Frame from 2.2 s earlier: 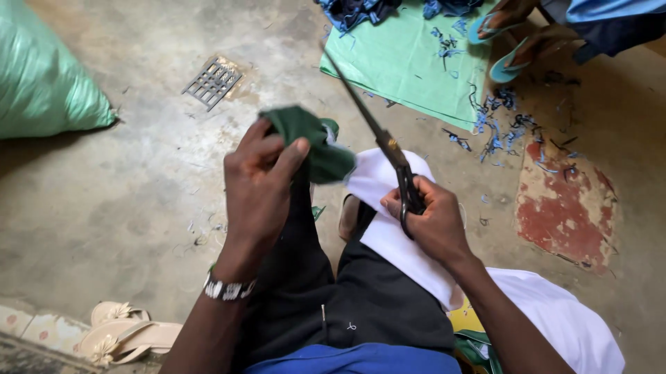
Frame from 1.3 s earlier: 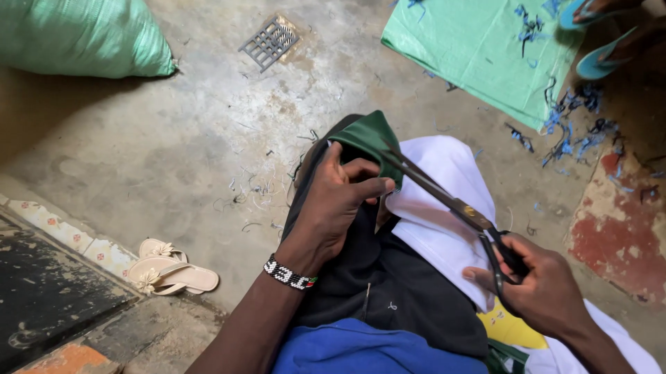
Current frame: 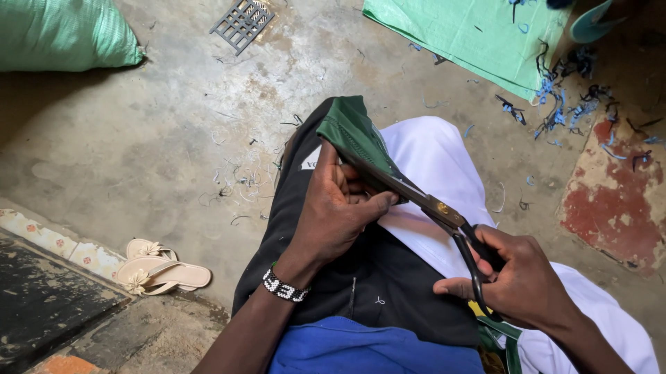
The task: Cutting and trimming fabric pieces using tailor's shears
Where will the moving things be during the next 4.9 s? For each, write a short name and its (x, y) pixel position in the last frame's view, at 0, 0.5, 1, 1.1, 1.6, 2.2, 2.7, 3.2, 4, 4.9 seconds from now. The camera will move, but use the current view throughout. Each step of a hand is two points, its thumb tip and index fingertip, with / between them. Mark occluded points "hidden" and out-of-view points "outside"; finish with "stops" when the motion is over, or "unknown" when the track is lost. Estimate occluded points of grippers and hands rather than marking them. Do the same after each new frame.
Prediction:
black-handled tailor's shears: (441, 210) (445, 214) (444, 218) (441, 214) (430, 198) (439, 207) (443, 203) (443, 207) (448, 198) (458, 196)
green and white jersey: (411, 177) (410, 174) (411, 171) (412, 172) (410, 169) (414, 170) (411, 171) (421, 170) (423, 163) (433, 166)
left hand: (396, 197)/(366, 156) (379, 176)/(367, 151) (372, 173)/(340, 131) (375, 180)/(354, 138) (392, 187)/(370, 156) (383, 177)/(371, 135) (378, 166)/(372, 161) (400, 186)/(384, 134) (394, 172)/(385, 131) (417, 181)/(398, 147)
right hand: (438, 287)/(491, 272) (434, 291)/(485, 276) (436, 300)/(491, 285) (432, 291)/(481, 276) (420, 280)/(464, 254) (426, 286)/(475, 266) (435, 275)/(489, 266) (426, 290)/(480, 270) (428, 287)/(481, 259) (438, 273)/(497, 259)

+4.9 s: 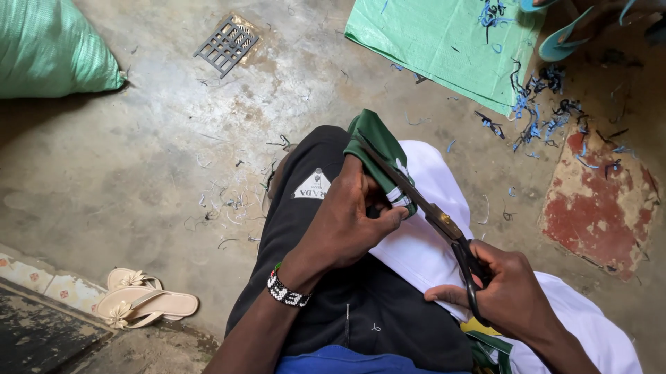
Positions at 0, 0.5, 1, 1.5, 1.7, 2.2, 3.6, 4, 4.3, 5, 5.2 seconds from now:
black-handled tailor's shears: (443, 220) (454, 237) (446, 228) (434, 222) (439, 215) (458, 204) (486, 207) (431, 167) (431, 170) (435, 155) (437, 152)
green and white jersey: (418, 197) (422, 194) (423, 195) (423, 197) (414, 204) (397, 185) (362, 262) (363, 244) (362, 239) stops
left hand: (404, 212)/(384, 179) (409, 206)/(398, 175) (413, 212)/(398, 165) (407, 218)/(390, 182) (387, 194)/(368, 150) (252, 74)/(238, 33) (315, 173)/(344, 162) (306, 148)/(322, 152) (310, 125)/(316, 126) (298, 124)/(306, 134) (299, 123)/(303, 129)
right hand: (429, 298)/(484, 282) (435, 319)/(485, 296) (435, 299)/(484, 291) (422, 300)/(476, 280) (424, 277)/(471, 278) (436, 253)/(461, 268) (485, 269)/(522, 267) (461, 218)/(483, 210) (448, 221)/(481, 210) (495, 199)/(497, 190) (463, 202)/(503, 188)

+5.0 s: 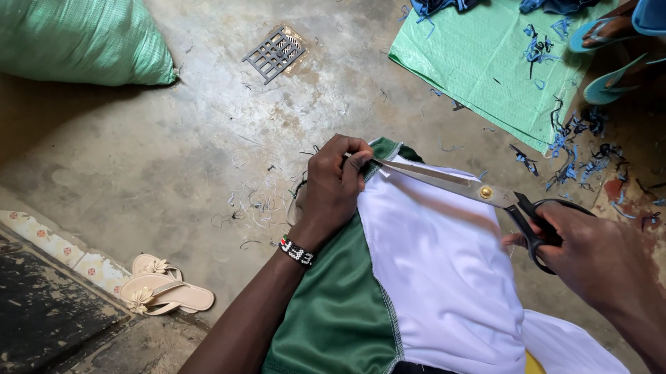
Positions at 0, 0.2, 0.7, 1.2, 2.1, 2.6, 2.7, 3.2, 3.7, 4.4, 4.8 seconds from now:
black-handled tailor's shears: (485, 192) (489, 190) (480, 188) (497, 181) outside (475, 170) (472, 163) (490, 154) (482, 153) (478, 241) (498, 226)
green and white jersey: (403, 265) (402, 262) (403, 260) (408, 264) (550, 273) (404, 259) (403, 255) (403, 244) (405, 246) (409, 254) (402, 252)
left hand: (363, 148)/(368, 159) (362, 147)/(365, 153) (363, 144)/(365, 152) (278, 138)/(238, 127) (463, 241)/(456, 255) (337, 261)/(319, 227) (352, 244)/(354, 208) (371, 190)/(370, 195) (365, 214)/(365, 217) (358, 206)/(362, 212) (312, 191)/(282, 173)
right hand: (547, 246)/(550, 237) (512, 245)/(558, 237) (541, 242)/(550, 230) (486, 247)/(498, 240) outside (456, 218)/(478, 219) (452, 211)/(479, 221) (463, 202)/(482, 213) (454, 205)/(482, 210) (557, 308)/(555, 296) (492, 291)/(530, 295)

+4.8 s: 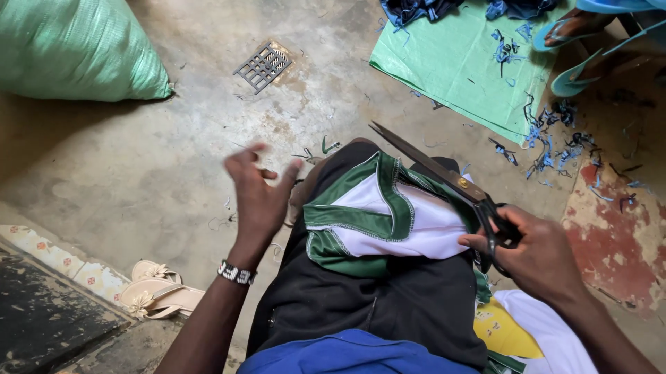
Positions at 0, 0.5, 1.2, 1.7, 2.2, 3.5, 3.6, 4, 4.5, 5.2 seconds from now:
black-handled tailor's shears: (464, 185) (456, 186) (504, 210) (440, 172) (433, 158) (468, 213) (461, 211) (454, 191) (439, 161) (450, 145)
green and white jersey: (383, 218) (400, 218) (393, 215) (384, 217) (390, 200) (397, 203) (398, 201) (395, 201) (396, 196) (412, 182)
left hand: (297, 163)/(270, 150) (367, 188)/(372, 189) (307, 155)/(284, 121) (338, 180)/(322, 186) (397, 197)/(382, 181) (371, 183)/(369, 180) (375, 182)/(369, 183) (324, 175)/(313, 153) (372, 187)/(350, 202) (380, 215)/(388, 216)
right hand: (464, 243)/(497, 243) (454, 241)/(487, 246) (509, 267)/(554, 265) (438, 224)/(462, 225) (431, 216)/(454, 215) (498, 259)/(529, 262) (479, 252)/(523, 256) (455, 245)/(501, 245) (447, 214)/(457, 212) (453, 198)/(463, 196)

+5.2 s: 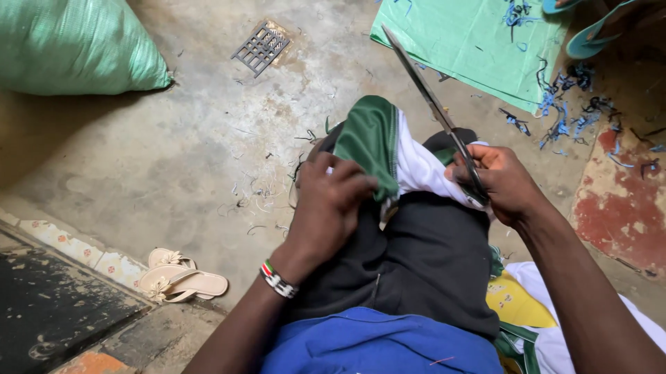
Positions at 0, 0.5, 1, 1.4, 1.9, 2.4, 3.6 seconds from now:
black-handled tailor's shears: (442, 116) (445, 121) (456, 118) (468, 116) (484, 121) (466, 118) (469, 123)
green and white jersey: (401, 156) (405, 152) (406, 154) (427, 159) (424, 165) (411, 167) (393, 168)
left hand: (368, 192)/(376, 192) (369, 163)/(336, 155) (384, 171)/(372, 175) (415, 159)/(408, 176) (369, 190)/(365, 172) (361, 175)/(371, 171) (330, 155)/(345, 140)
right hand: (447, 171)/(458, 169) (437, 167)/(451, 166) (448, 172)/(462, 170) (462, 174)/(474, 174) (474, 178)/(494, 180) (463, 177)/(481, 176) (471, 182)/(501, 185)

